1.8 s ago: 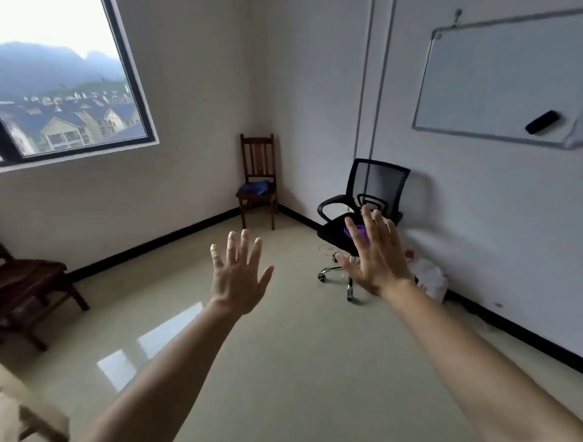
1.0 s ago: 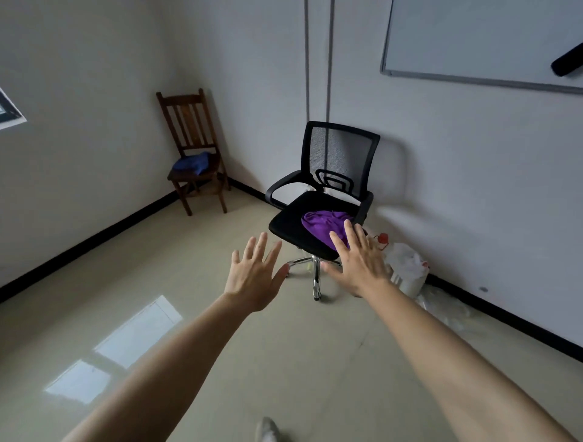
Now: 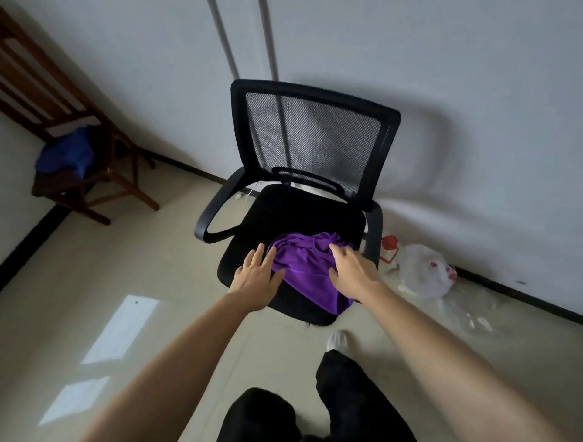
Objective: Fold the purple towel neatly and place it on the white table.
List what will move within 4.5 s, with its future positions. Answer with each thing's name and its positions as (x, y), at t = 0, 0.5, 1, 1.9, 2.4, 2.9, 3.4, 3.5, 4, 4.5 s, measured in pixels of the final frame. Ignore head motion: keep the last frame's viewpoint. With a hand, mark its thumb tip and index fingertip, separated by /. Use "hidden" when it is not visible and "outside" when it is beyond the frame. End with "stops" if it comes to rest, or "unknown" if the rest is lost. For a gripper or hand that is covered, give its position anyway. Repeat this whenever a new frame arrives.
purple towel: (310, 266) (316, 261) (299, 266) (291, 263) (272, 216) (268, 204) (256, 201) (258, 204) (271, 188) (244, 125)
left hand: (285, 267)/(273, 244) (293, 281)/(298, 267) (234, 275)/(241, 268) (252, 273)/(252, 275) (194, 175)/(196, 179) (151, 149)/(153, 140) (33, 98)/(47, 86) (16, 86)/(26, 69) (124, 44)/(140, 44) (42, 2)/outside
right hand: (330, 267)/(334, 243) (322, 295)/(342, 287) (291, 301)/(295, 290) (320, 266)/(323, 278) (320, 199)/(326, 204) (331, 152)/(334, 132) (419, 67)/(419, 49) (442, 52)/(439, 31) (416, 47)/(401, 41) (427, 2)/outside

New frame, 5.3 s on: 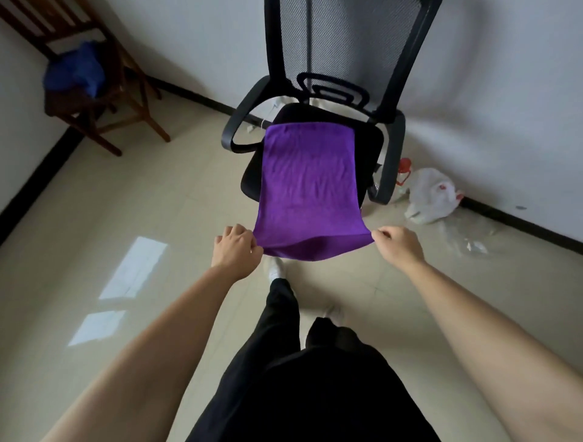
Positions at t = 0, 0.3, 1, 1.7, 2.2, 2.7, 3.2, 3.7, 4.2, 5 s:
purple towel: (310, 193) (310, 179) (308, 156) (309, 158) (312, 159) (308, 154) (308, 158) (305, 165) (304, 151) (304, 151)
left hand: (255, 245)/(253, 249) (247, 215)/(250, 213) (260, 122)/(264, 119) (285, 141)/(281, 131) (289, 150)/(286, 136) (279, 184)/(261, 176) (269, 194)/(265, 195) (264, 198)/(261, 198) (258, 140)/(260, 139) (281, 176)/(277, 159)
right hand: (379, 235)/(389, 248) (377, 211)/(366, 215) (355, 122)/(357, 126) (336, 124)/(342, 142) (355, 124)/(362, 120) (340, 173)/(348, 188) (351, 189)/(349, 193) (345, 190)/(347, 192) (349, 136)/(346, 134) (349, 147)/(356, 148)

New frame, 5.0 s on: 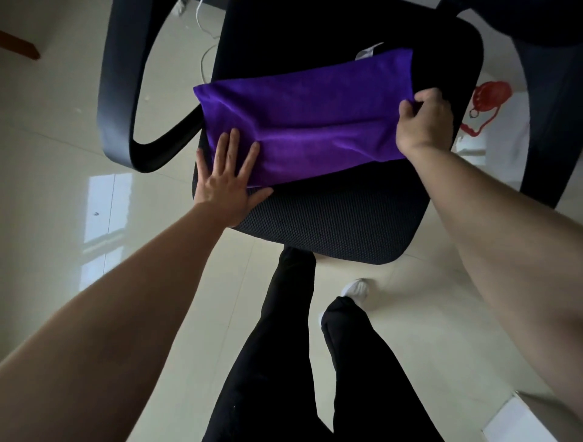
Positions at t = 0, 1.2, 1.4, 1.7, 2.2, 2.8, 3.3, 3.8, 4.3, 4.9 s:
purple towel: (308, 118) (317, 109) (316, 111) (310, 110) (313, 117) (340, 127) (285, 131) (281, 138) stops
left hand: (269, 187)/(253, 144) (318, 144)/(310, 73) (316, 153)/(309, 72) (290, 166)/(260, 113) (315, 154)/(294, 76) (311, 113)/(289, 77) (192, 124)/(209, 129) (284, 168)/(265, 111) (264, 143)/(225, 117) (249, 127)/(254, 127)
right hand: (409, 100)/(420, 95) (414, 71)/(426, 75) (420, 71)/(429, 62) (348, 126)/(374, 76) (373, 99)/(397, 93) (393, 96)/(398, 88) (246, 164)/(249, 144) (304, 173)/(302, 95) (301, 148)/(343, 89) (312, 122)/(325, 108)

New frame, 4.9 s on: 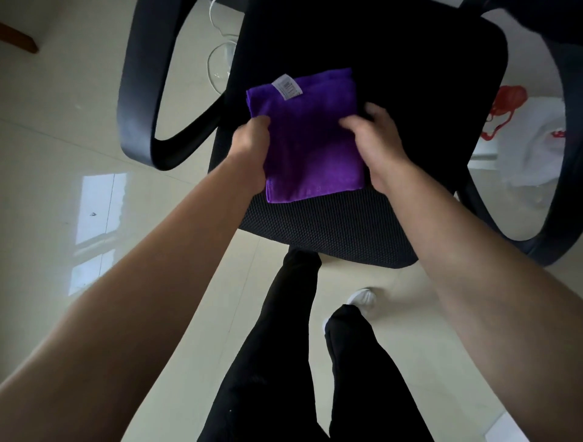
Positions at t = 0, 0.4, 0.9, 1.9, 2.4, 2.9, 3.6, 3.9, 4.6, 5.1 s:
purple towel: (306, 137) (331, 161) outside outside outside outside outside outside outside outside
left hand: (271, 125)/(275, 125) (301, 136)/(302, 138) (578, 373)/(534, 320) outside outside outside outside outside outside outside
right hand: (338, 120)/(348, 107) (364, 160)/(357, 145) outside outside outside outside outside outside outside outside

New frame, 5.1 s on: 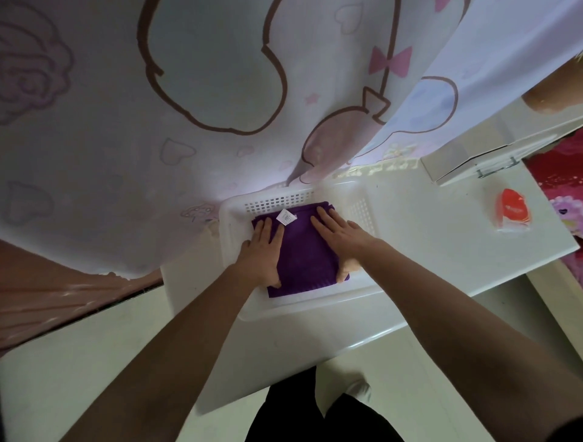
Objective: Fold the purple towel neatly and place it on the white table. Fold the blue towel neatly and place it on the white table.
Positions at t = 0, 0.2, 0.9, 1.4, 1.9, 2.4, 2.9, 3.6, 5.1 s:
left hand: (280, 285)/(279, 221) (280, 286)/(280, 222) (542, 299)/(545, 232) unknown
right hand: (341, 281)/(315, 213) (339, 282)/(313, 213) outside unknown

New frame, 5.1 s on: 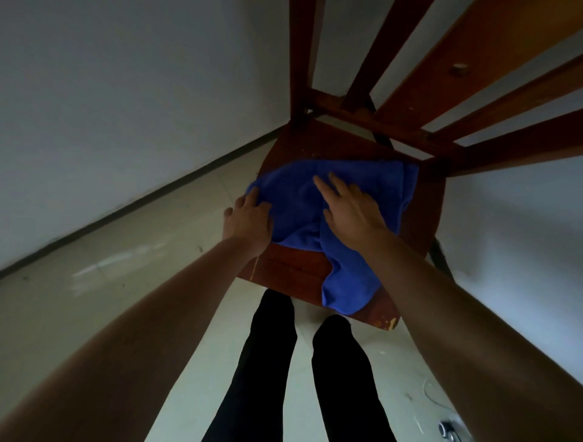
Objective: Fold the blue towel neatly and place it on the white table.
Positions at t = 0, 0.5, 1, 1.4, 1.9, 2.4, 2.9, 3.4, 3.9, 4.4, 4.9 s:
blue towel: (330, 219) (345, 233) (343, 247) (370, 273) hidden hidden hidden hidden hidden outside (319, 436)
left hand: (270, 214)/(268, 204) (276, 205)/(266, 185) (256, 231)/(257, 221) (272, 244)/(274, 234) unknown
right hand: (328, 209)/(319, 176) (363, 242)/(374, 233) (333, 214)/(328, 191) (402, 246)/(416, 242) unknown

